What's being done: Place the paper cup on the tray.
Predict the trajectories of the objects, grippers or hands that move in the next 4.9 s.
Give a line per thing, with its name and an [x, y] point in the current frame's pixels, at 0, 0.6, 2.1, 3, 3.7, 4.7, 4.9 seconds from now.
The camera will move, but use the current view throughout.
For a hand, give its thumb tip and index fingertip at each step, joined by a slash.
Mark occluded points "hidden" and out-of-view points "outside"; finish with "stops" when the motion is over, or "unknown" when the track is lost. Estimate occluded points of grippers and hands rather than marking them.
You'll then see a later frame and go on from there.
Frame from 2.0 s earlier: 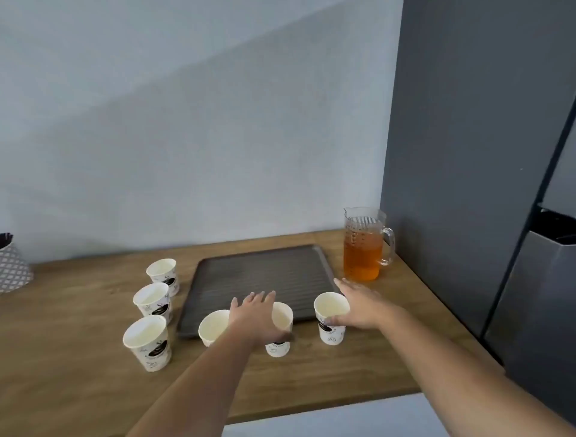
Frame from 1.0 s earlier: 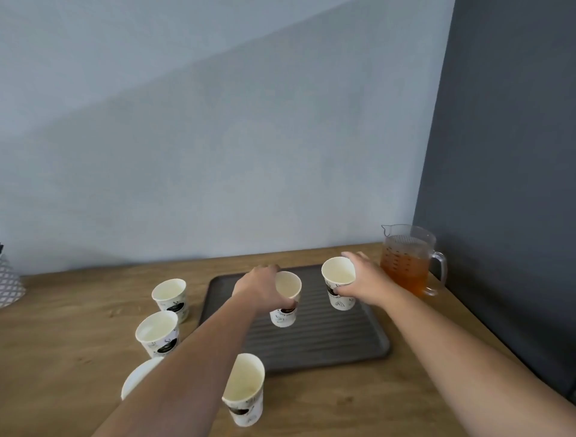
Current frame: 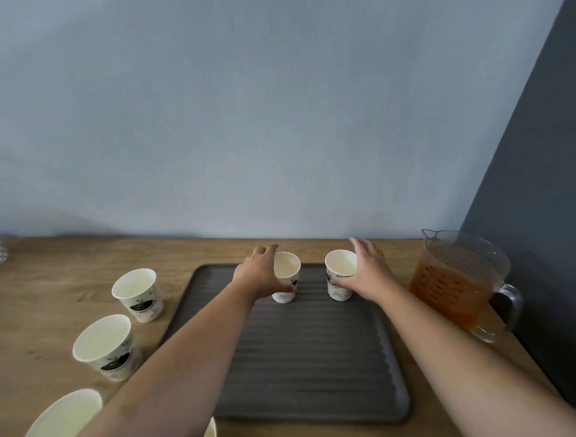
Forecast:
white printed paper cup: [210, 429] [210, 429] [224, 277] stops
white printed paper cup: [66, 416] [66, 416] [204, 331] stops
white printed paper cup: [107, 348] [107, 348] [107, 348] [107, 348] [98, 351] [237, 334] [266, 344]
white printed paper cup: [139, 295] [139, 295] [139, 295] [139, 295] [133, 294] [311, 294] [338, 321]
left hand: [296, 287]/[276, 242] [132, 396]/[127, 322] [209, 340]/[201, 295] [123, 354]/[103, 290] [109, 358]/[96, 323] [251, 344]/[240, 286] [281, 355]/[264, 299]
right hand: [329, 280]/[350, 236] [171, 385]/[200, 302] [213, 287]/[219, 248] [152, 286]/[160, 243] [120, 305]/[127, 265] [295, 302]/[315, 247] [323, 330]/[340, 272]

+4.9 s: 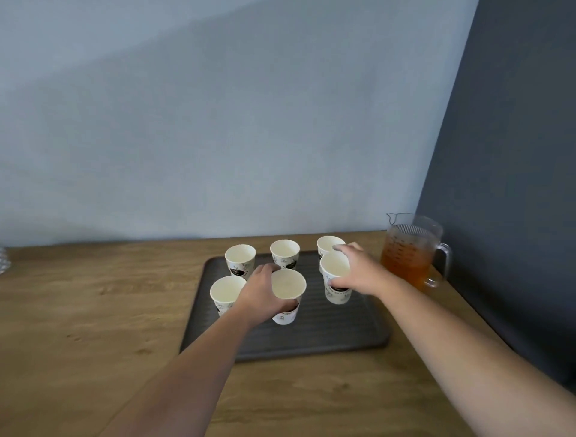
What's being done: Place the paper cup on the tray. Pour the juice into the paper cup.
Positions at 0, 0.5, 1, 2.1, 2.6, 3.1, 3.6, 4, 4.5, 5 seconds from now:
white printed paper cup: [287, 296] [293, 298] [302, 288] stops
white printed paper cup: [336, 277] [337, 294] [340, 289] stops
clear measuring pitcher of orange juice: [410, 250] [410, 250] [410, 250] [422, 251] [412, 230] [392, 236] [384, 236] [383, 236] [387, 236] [387, 234]
left hand: [300, 300]/[281, 267] [303, 300]/[281, 275] [317, 285]/[296, 243] [420, 266]/[396, 245] [396, 237]/[373, 213] [339, 250]/[321, 225] [343, 258]/[324, 229] [341, 255]/[326, 235] stops
right hand: [327, 282]/[333, 245] [330, 305]/[329, 265] [344, 271]/[352, 240] [443, 241]/[435, 253] [432, 203]/[432, 214] [401, 205]/[405, 219] [387, 210]/[395, 219] [382, 210]/[395, 217] [380, 210]/[396, 214] [379, 208]/[398, 211]

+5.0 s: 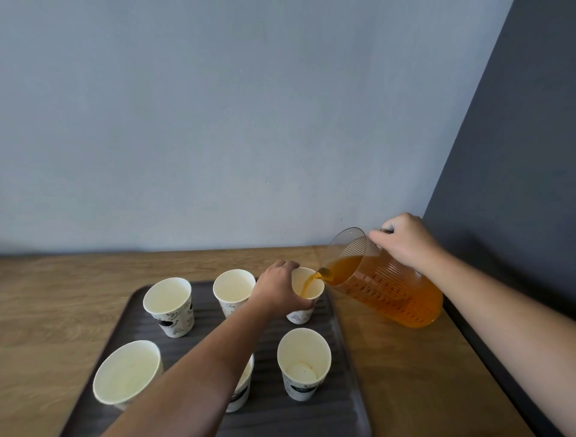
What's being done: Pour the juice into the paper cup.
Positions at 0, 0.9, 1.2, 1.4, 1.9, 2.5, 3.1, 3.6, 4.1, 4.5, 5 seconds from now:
clear measuring pitcher of orange juice: [380, 281] [380, 280] [382, 278] [382, 277] [383, 277] [379, 276] [377, 277] [379, 280] [378, 283] [402, 310] [420, 369]
left hand: [317, 299]/[299, 261] [311, 300]/[293, 262] [309, 301]/[292, 262] [309, 300]/[292, 263] [309, 301]/[293, 264] [309, 301]/[293, 264] [309, 300]/[293, 263] [310, 300]/[293, 264] [310, 303]/[288, 256] [312, 332]/[294, 278] [312, 391]/[297, 320]
right hand: [370, 232]/[398, 242] [369, 230]/[396, 239] [370, 229]/[396, 237] [369, 228]/[397, 235] [370, 228]/[396, 235] [366, 227]/[391, 236] [364, 229]/[387, 237] [362, 232]/[385, 242] [380, 232]/[394, 250] [401, 249]/[425, 273] [399, 288]/[428, 318]

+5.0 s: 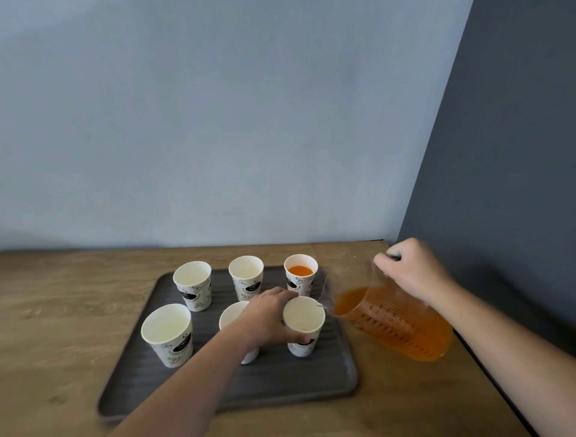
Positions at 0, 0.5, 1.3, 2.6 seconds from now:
right hand: [375, 256]/[396, 276] [364, 254]/[395, 266] [368, 251]/[399, 264] [363, 250]/[395, 264]

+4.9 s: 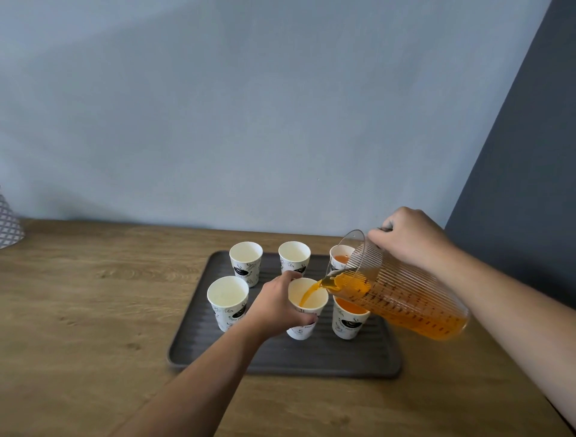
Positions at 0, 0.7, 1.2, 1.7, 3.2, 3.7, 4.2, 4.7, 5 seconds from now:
white printed paper cup: [294, 258] [294, 258] [294, 258] [294, 258] [294, 258] [297, 261] [308, 254] [311, 251] [313, 250]
white printed paper cup: [305, 308] [303, 309] [303, 311] [303, 308] [293, 308] stops
clear measuring pitcher of orange juice: [400, 290] [400, 290] [399, 290] [394, 287] [397, 257] [398, 257] [397, 249] [394, 245] [394, 243]
left hand: [317, 316]/[301, 274] [318, 318]/[299, 271] [317, 320]/[297, 270] [315, 315]/[296, 266] [308, 266]/[286, 227] [304, 266]/[287, 240] [319, 265]/[303, 233] [325, 264]/[307, 231] [324, 262]/[308, 229]
right hand: [371, 233]/[395, 244] [365, 233]/[392, 247] [364, 234]/[391, 248] [367, 231]/[391, 243] [402, 201]/[422, 216] [400, 208]/[420, 222] [388, 196]/[408, 208] [371, 196]/[388, 203] [366, 194]/[382, 204]

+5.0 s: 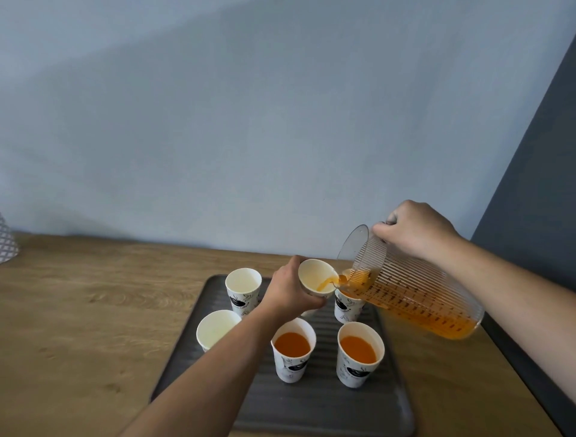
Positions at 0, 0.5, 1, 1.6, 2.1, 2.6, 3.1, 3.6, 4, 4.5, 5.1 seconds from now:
white printed paper cup: [316, 285] [314, 288] [314, 291] [314, 294] [314, 295] [312, 292] [311, 285] [299, 293] stops
white printed paper cup: [243, 290] [243, 290] [243, 290] [243, 290] [243, 290] [243, 290] [243, 290] [243, 290] [243, 290] [246, 292] [257, 278]
clear measuring pitcher of orange juice: [409, 285] [408, 282] [405, 281] [403, 283] [403, 284] [400, 283] [402, 273] [408, 276] [403, 267] [360, 263] [336, 262]
left hand: [329, 299]/[311, 259] [329, 301]/[310, 263] [328, 306]/[308, 268] [328, 307]/[307, 270] [328, 307]/[307, 270] [327, 301]/[304, 268] [322, 290]/[302, 261] [311, 299]/[289, 271] [308, 282]/[289, 240] [258, 298]/[241, 267] [268, 285]/[255, 253]
right hand: [376, 226]/[395, 239] [377, 228]/[397, 237] [371, 227]/[393, 237] [369, 229]/[390, 238] [369, 229]/[390, 239] [370, 228]/[392, 237] [407, 217]/[428, 229] [415, 225]/[426, 245] [404, 213]/[420, 230] [364, 208]/[385, 215] [319, 207]/[339, 212]

